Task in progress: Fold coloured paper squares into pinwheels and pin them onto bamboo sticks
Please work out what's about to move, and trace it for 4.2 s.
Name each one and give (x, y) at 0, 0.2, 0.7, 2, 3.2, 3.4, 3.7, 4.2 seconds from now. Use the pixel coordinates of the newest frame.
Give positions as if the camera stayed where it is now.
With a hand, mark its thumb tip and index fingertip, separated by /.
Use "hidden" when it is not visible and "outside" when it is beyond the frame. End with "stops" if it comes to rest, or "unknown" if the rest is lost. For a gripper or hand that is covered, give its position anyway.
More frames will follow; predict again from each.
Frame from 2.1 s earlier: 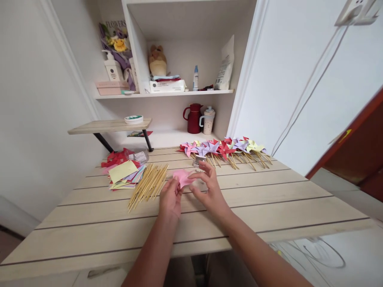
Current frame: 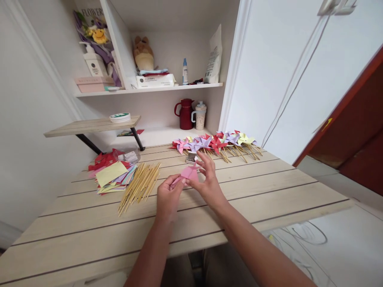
pink paper pinwheel: (188, 175) (187, 180) (193, 174) (171, 173) (179, 174) stops
left hand: (186, 179)/(185, 176) (186, 180)/(187, 178) (194, 180)/(184, 168) (173, 175)/(170, 179) (180, 176)/(179, 180) stops
right hand: (185, 180)/(196, 155) (187, 179)/(189, 174) (193, 175)/(191, 172) (195, 172)/(198, 158) (184, 177)/(190, 183) stops

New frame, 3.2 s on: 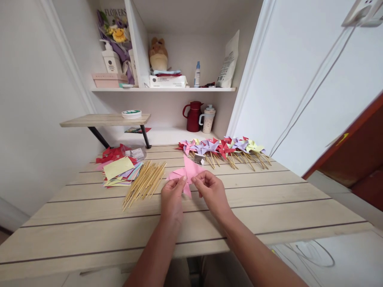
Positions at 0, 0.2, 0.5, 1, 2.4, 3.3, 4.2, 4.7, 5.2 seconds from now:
pink paper pinwheel: (187, 175) (187, 175) (187, 176) (188, 176) (202, 173) (183, 177) (188, 187) (184, 188) (172, 185)
left hand: (188, 177)/(186, 181) (187, 177)/(186, 180) (187, 176)/(187, 182) (188, 176)/(188, 181) (196, 179)/(192, 171) (183, 174)/(181, 177) (189, 183)/(187, 189) (184, 184)/(183, 190) (171, 182)/(168, 184)
right hand: (192, 178)/(197, 185) (191, 178)/(197, 185) (191, 179)/(198, 186) (191, 180)/(198, 187) (199, 179)/(197, 175) (207, 172)/(206, 161) (196, 184)/(195, 178) (193, 187)/(189, 183) (195, 188)/(188, 177)

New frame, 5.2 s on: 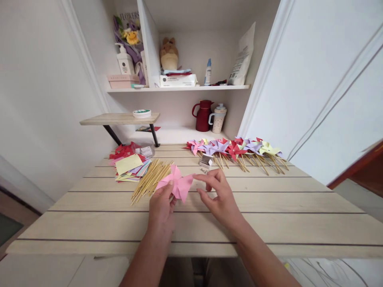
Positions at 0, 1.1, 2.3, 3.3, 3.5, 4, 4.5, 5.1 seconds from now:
pink paper pinwheel: (177, 183) (189, 185) (196, 183) (195, 181) (193, 181) (194, 182) (195, 184) (198, 185)
left hand: (177, 180)/(173, 183) (189, 185)/(190, 188) (194, 185)/(193, 183) (193, 184)/(192, 183) (190, 184)/(189, 181) (190, 185)/(190, 181) (191, 185)/(191, 183) (193, 189)/(189, 176)
right hand: (200, 188)/(193, 177) (196, 188)/(196, 190) (206, 179)/(210, 193) (201, 182)/(203, 190) (209, 178)/(205, 178) (200, 184)/(197, 177) (197, 188)/(197, 190) (199, 185)/(201, 187)

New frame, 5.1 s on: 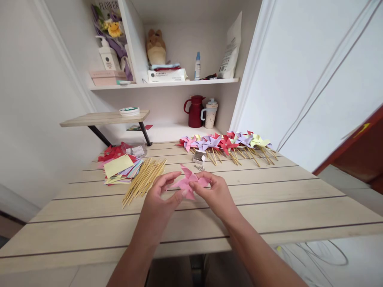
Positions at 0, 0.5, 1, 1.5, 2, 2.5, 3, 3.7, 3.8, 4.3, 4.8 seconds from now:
pink paper pinwheel: (190, 183) (189, 184) (188, 184) (188, 185) (187, 187) (178, 179) (196, 137) (181, 160) stops
left hand: (184, 188)/(180, 175) (184, 188)/(184, 182) (181, 184)/(185, 187) (185, 187)/(186, 187) (183, 187)/(184, 188) (179, 181)/(175, 186) (197, 140)/(190, 143) (181, 163)/(177, 166) stops
right hand: (191, 183)/(192, 185) (191, 184)/(192, 186) (191, 185)/(192, 187) (191, 185)/(192, 188) (190, 186)/(190, 189) (196, 174)/(194, 177) (222, 135)/(222, 141) (207, 181)/(204, 182) (207, 178)/(204, 178) stops

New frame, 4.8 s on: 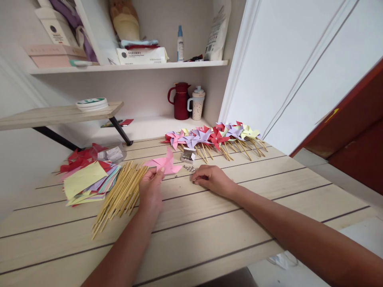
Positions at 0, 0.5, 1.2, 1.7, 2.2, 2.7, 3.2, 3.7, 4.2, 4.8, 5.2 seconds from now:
small metal pin: (193, 183) (190, 185) hidden hidden (187, 180) (186, 180) (194, 188) (194, 212) hidden hidden hidden
right hand: (196, 182)/(192, 183) (195, 184)/(192, 185) (196, 181)/(189, 180) (197, 176)/(187, 172) (191, 179)/(188, 180) (187, 178)/(187, 180) (196, 186)/(193, 189) (195, 181)/(193, 181) (197, 182)/(195, 187) (207, 163)/(206, 163) (201, 168)/(198, 168)

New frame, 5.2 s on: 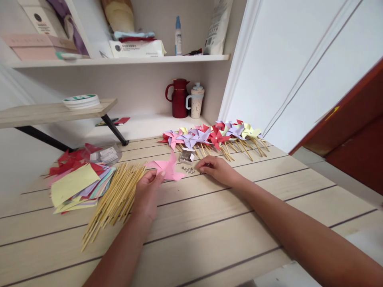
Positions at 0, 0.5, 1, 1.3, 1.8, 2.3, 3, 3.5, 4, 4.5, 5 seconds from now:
pink paper pinwheel: (166, 169) (167, 168) (168, 168) (168, 169) (168, 169) (169, 170) (173, 173) (171, 171) (171, 171) stops
small metal pin: hidden hidden hidden hidden hidden hidden (195, 171) (198, 177) (199, 178) stops
right hand: (201, 170)/(198, 170) (200, 164)/(192, 165) (199, 167)/(191, 168) (202, 170)/(197, 172) (205, 170)/(202, 173) (202, 171)/(198, 174) (197, 172)/(194, 171) (197, 174)/(193, 172) (197, 175)/(195, 176) (197, 176)/(195, 174) (198, 172)/(197, 174)

